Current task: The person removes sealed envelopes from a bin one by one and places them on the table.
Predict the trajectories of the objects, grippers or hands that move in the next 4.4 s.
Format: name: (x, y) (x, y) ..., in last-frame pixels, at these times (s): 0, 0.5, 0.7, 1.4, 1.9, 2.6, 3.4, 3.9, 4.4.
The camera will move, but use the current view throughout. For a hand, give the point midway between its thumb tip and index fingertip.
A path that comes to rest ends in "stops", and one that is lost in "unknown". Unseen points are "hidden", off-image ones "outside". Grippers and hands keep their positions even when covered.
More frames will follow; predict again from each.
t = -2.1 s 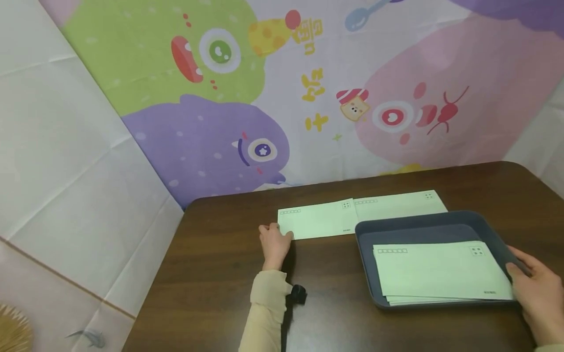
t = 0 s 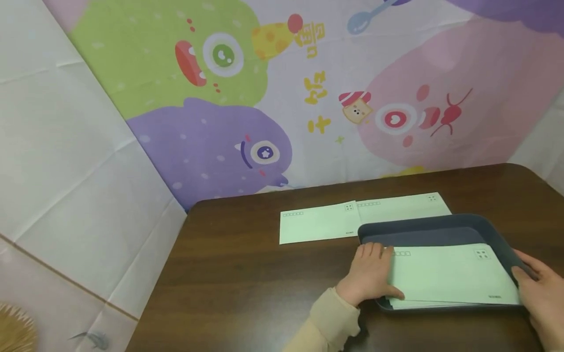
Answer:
pale green envelope: (448, 274) (448, 274) (448, 273) (442, 265) (442, 259) (442, 258) (444, 261) (448, 258) (456, 249)
left hand: (390, 267) (390, 277) (391, 277) (386, 268) (386, 267) (379, 254) (381, 249) (381, 246) (380, 236)

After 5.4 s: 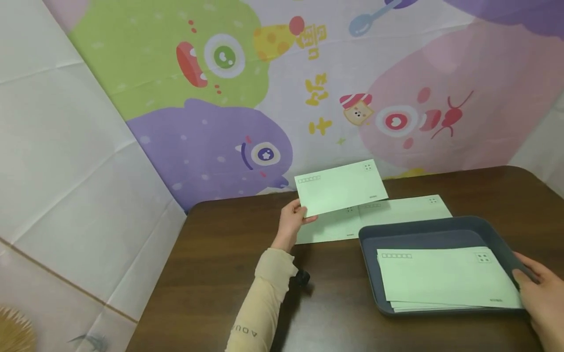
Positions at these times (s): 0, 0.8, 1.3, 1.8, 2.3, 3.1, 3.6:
pale green envelope: (341, 188) (320, 202) stops
left hand: (305, 202) (281, 208) (279, 204) (281, 204) (312, 212) (385, 253) (382, 266)

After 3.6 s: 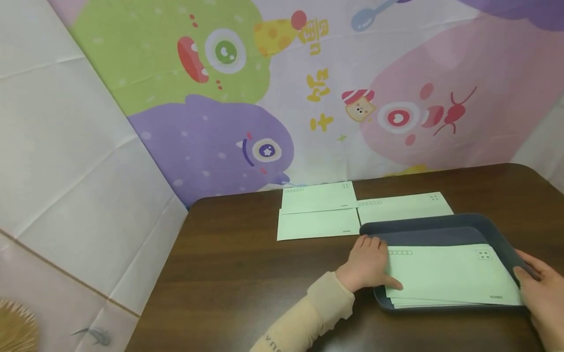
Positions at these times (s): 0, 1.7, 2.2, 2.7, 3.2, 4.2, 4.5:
pale green envelope: (447, 273) (448, 276) (451, 270) (430, 251) (399, 251) (286, 206) (266, 208)
left hand: (383, 263) (377, 282) (378, 260) (366, 232) (338, 218) (248, 202) (231, 205)

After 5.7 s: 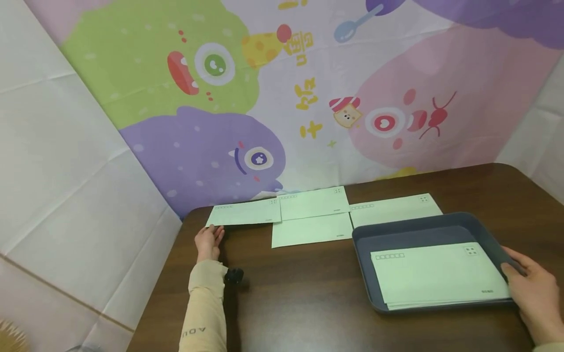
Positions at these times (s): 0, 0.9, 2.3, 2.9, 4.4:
left hand: (213, 222) (211, 217) (313, 214) (377, 261) (379, 266)

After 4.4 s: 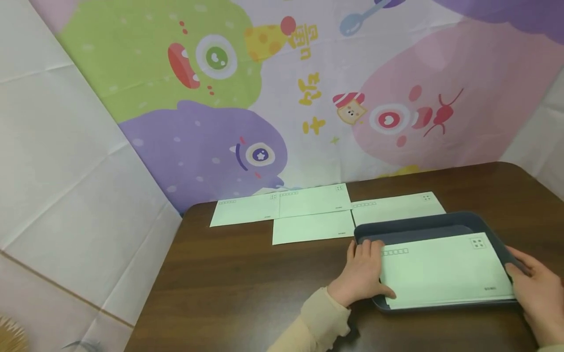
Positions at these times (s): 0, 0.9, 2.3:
pale green envelope: (442, 269) (445, 267) (404, 208)
left hand: (382, 265) (379, 259) (340, 220)

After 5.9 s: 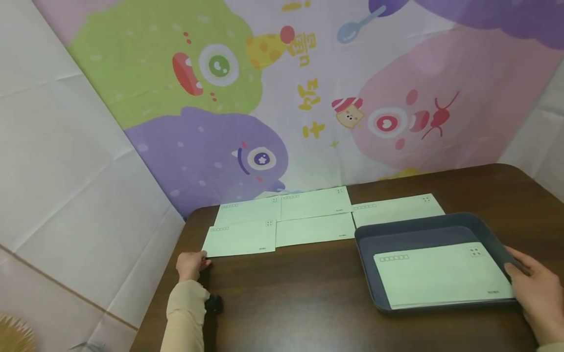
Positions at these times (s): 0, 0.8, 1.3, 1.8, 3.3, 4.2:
left hand: (207, 252) (219, 245) (316, 244) (378, 269) (383, 272) (381, 257)

